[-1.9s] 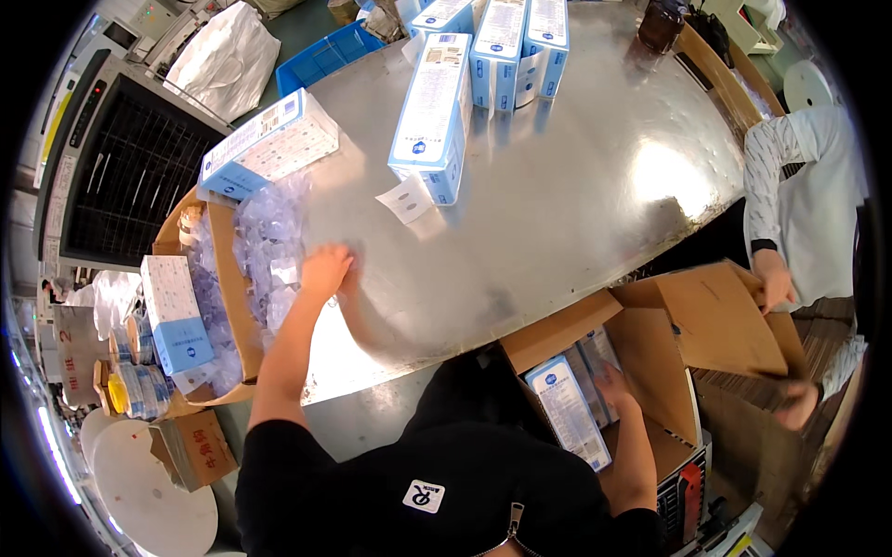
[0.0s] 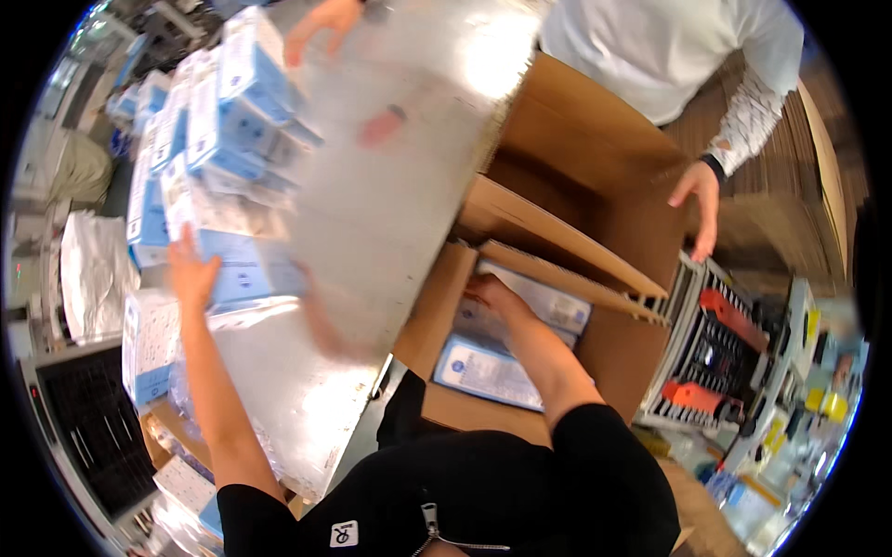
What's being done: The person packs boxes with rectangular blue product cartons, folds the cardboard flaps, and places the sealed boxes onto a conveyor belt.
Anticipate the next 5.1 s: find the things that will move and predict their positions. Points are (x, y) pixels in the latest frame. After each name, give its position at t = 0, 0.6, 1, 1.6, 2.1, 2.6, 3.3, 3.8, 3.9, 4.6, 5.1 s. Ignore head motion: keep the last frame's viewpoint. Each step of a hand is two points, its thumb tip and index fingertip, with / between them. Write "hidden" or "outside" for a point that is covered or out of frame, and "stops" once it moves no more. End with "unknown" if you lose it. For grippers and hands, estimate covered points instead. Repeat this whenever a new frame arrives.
brown cardboard box: (530, 348) (530, 348) (530, 348) (530, 348) (530, 348) (528, 350) (592, 366) (598, 360) (611, 360) (756, 390) (741, 430)
blue and white product carton: (223, 244) (374, 293) (382, 301) (674, 377) (649, 367) (510, 328) (510, 328) hidden hidden hidden hidden
blue and white product carton: (148, 195) (148, 195) (214, 278) (369, 263) (472, 323) (527, 284) (527, 284) hidden hidden hidden hidden
left hand: (215, 261)/(187, 229) (162, 218)/(128, 195) (228, 344)/(200, 286) (302, 299)/(271, 246) (508, 356)/(542, 323) (435, 304)/(434, 276) (549, 352)/(562, 335) (507, 308)/(502, 280) (513, 310)/(503, 284) (699, 323)/(696, 298) (521, 363)/(515, 359)
right hand: (462, 292)/(467, 293) (379, 327)/(317, 287) (379, 321)/(317, 294) (672, 454)/(678, 400) (665, 445)/(666, 407) (615, 373)/(643, 348) (591, 415)/(627, 368) (616, 365)/(631, 365) (627, 359)/(639, 358) (692, 367)/(704, 360) (571, 539)/(600, 540)

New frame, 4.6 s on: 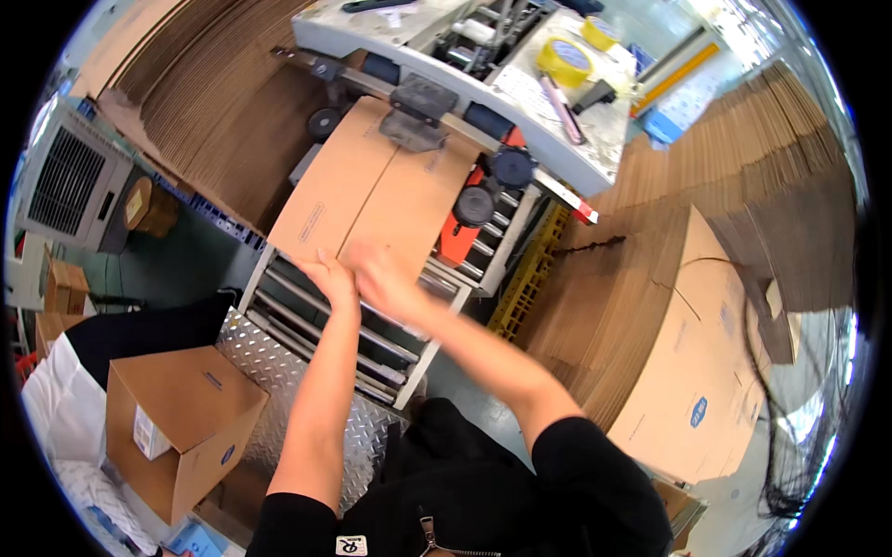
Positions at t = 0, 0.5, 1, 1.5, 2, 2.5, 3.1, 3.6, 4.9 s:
brown cardboard box: (374, 195) (438, 267) (438, 267) (438, 267) hidden hidden hidden hidden hidden
brown cardboard box: (686, 369) (686, 369) (706, 410) (720, 440) (439, 515) outside outside (279, 554) (304, 476)
left hand: (318, 248)/(290, 250) (379, 436)/(378, 434) (426, 491)/(433, 475) (361, 508)/(370, 494) (278, 542)/(275, 531) outside outside outside/(233, 555) (303, 523)/(300, 517)
right hand: (363, 284)/(356, 258) (605, 428)/(623, 402) (586, 427)/(591, 414) (632, 443)/(634, 434) (427, 519)/(429, 508) (338, 536)/(295, 546) outside (257, 531)/(235, 497) (342, 468)/(317, 443)

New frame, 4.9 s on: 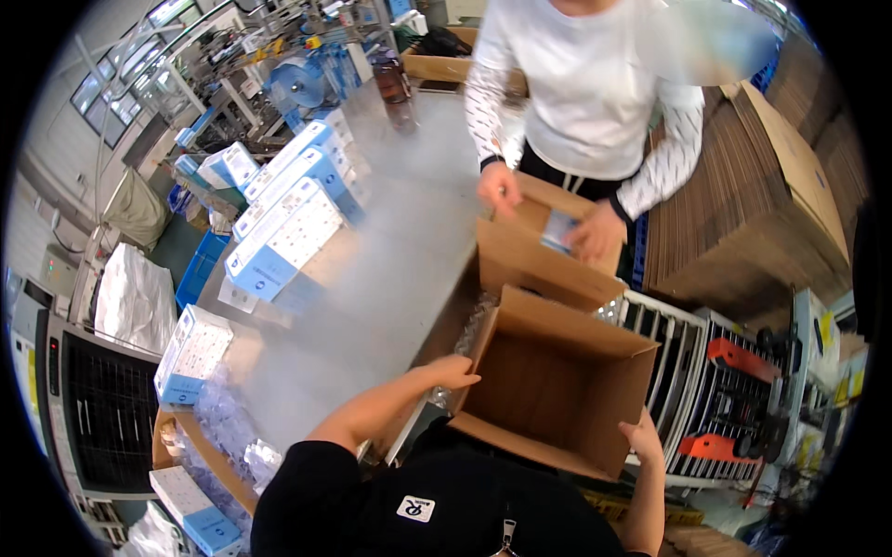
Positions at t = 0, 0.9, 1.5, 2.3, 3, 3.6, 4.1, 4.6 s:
brown cardboard box: (555, 383) (523, 374) stops
blue and white product carton: (286, 237) (336, 297) (663, 296) (654, 361) (545, 368) (529, 390) stops
blue and white product carton: (293, 188) (281, 285) (340, 274) (478, 319) (518, 360) (516, 369) (508, 393) (490, 397)
left hand: (470, 375)/(463, 366) (271, 344)/(277, 337) (343, 303)/(371, 258) (485, 406)/(509, 400) (505, 427)/(529, 425) (484, 404)/(499, 381) (460, 398)/(486, 378) (283, 270)/(269, 238)
right hand: (616, 424)/(620, 398) (359, 318)/(318, 311) (712, 335)/(686, 298) (622, 426)/(669, 381) (541, 390)/(533, 345) (516, 418)/(500, 395) (491, 421)/(498, 399) (497, 409)/(522, 367)

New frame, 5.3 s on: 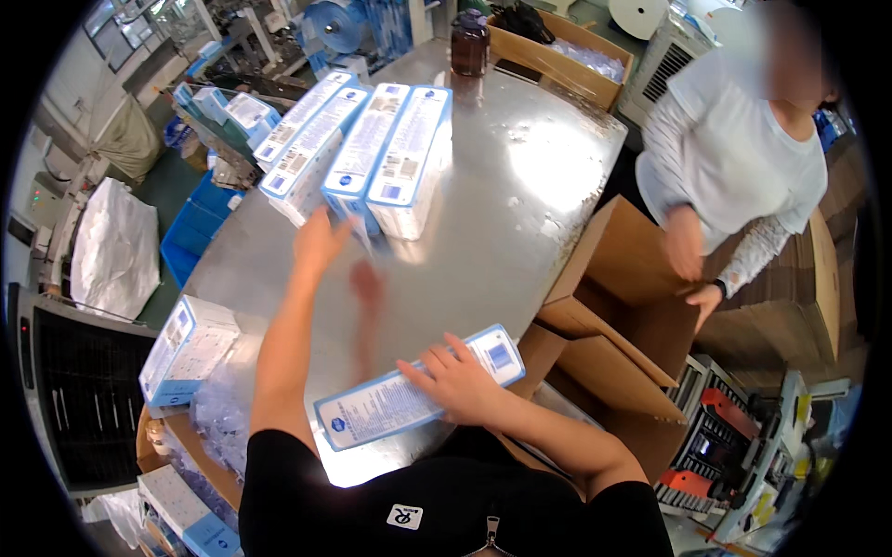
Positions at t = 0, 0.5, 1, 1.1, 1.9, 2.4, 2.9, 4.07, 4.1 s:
blue and white product carton: (418, 387) (422, 379) (452, 409) (524, 435) (690, 486) (585, 389) (572, 399) (582, 395) (582, 395)
blue and white product carton: (365, 146) (363, 173) (303, 389) (310, 396) (582, 437) (552, 451) stops
blue and white product carton: (315, 153) (315, 153) (315, 153) (315, 153) (315, 153) (315, 153) (338, 255) (395, 312) (393, 315)
left hand: (354, 229)/(325, 213) (329, 259)/(327, 264) (335, 347)/(319, 285) (345, 365)/(341, 301) (557, 448)/(593, 427) (530, 433)/(530, 420) (336, 317)/(309, 264) (283, 406)/(274, 382) (298, 405)/(290, 380)
right hand: (446, 410)/(409, 365) (445, 399)/(415, 354) (476, 420)/(454, 386) (555, 453)/(577, 405) (683, 513)/(679, 488) (592, 401)/(588, 374) (572, 399)/(566, 366) (358, 419)/(356, 377) (364, 414)/(363, 383)

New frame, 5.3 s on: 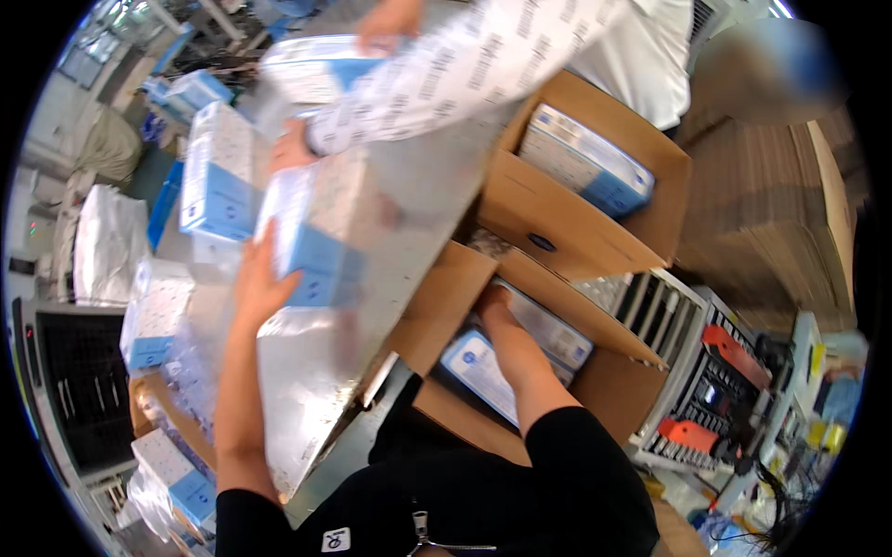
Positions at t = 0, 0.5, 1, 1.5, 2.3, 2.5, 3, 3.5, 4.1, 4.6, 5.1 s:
brown cardboard box: (523, 355) (523, 355) (523, 355) (523, 355) (523, 355) (523, 355) (523, 355) (549, 366) (558, 378) (530, 355) (610, 362)
blue and white product carton: (220, 174) (218, 182) (365, 254) (359, 246) (666, 427) (654, 447) (531, 360) (541, 362) hidden hidden hidden
blue and white product carton: hidden (231, 104) (254, 103) (313, 178) (440, 281) (591, 370) (577, 329) (577, 329) hidden hidden hidden
left hand: (295, 277)/(272, 224) (226, 204)/(198, 176) (307, 87)/(303, 52) (239, 249)/(237, 247) (355, 258)/(414, 230) (529, 365)/(588, 354) (476, 340)/(491, 323) (435, 295)/(446, 294) (504, 341)/(521, 331) (491, 311)/(480, 277) (506, 307)/(497, 285)
right hand: (473, 295)/(481, 288) (474, 337)/(471, 322) (375, 270)/(334, 229) (369, 261)/(332, 227) (670, 467)/(673, 431) (660, 476)/(663, 442) (582, 394)/(596, 359) (566, 449)/(576, 402) (601, 407)/(621, 411) (580, 397)/(606, 396) (615, 358)/(636, 351)

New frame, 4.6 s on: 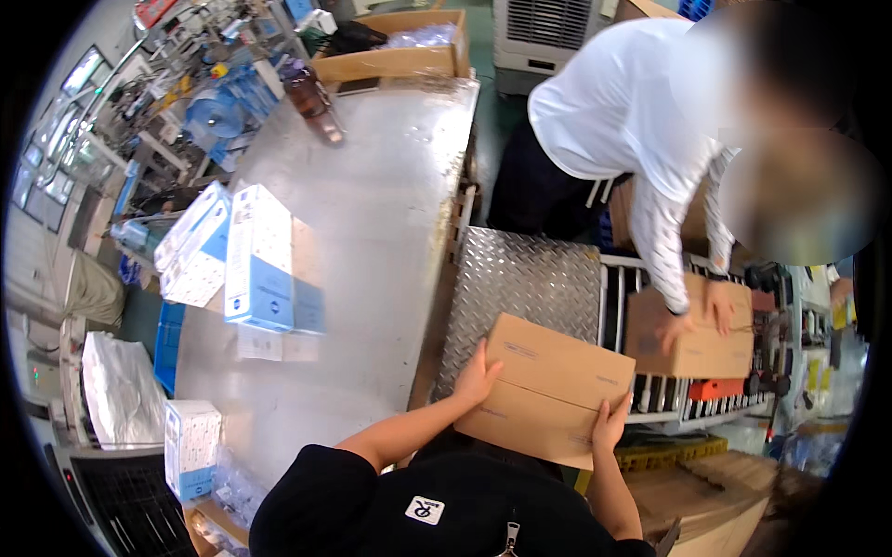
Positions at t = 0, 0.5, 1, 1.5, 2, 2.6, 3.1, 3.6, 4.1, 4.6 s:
brown cardboard box: (546, 390) (610, 369) (725, 346) (771, 345) (791, 357) (786, 413) (786, 413) (786, 413) hidden hidden
brown cardboard box: outside outside outside outside outside outside outside outside (675, 547) (638, 440)
left hand: (502, 364)/(483, 339) (514, 356)/(499, 340) (623, 339)/(605, 320) (666, 324)/(650, 306) (701, 310)/(688, 289) (530, 430)/(522, 426) (582, 460)/(585, 455) (609, 488)/(609, 489) (655, 476)/(667, 473) (471, 405)/(485, 380)
right hand: (607, 404)/(631, 392) (625, 359)/(642, 344) (690, 324)/(702, 304) (719, 320)/(729, 302) (713, 330)/(728, 315) (654, 552)/(676, 541) (662, 536)/(678, 524) (653, 542)/(655, 541) (592, 508)/(612, 499) (643, 399)/(674, 357)

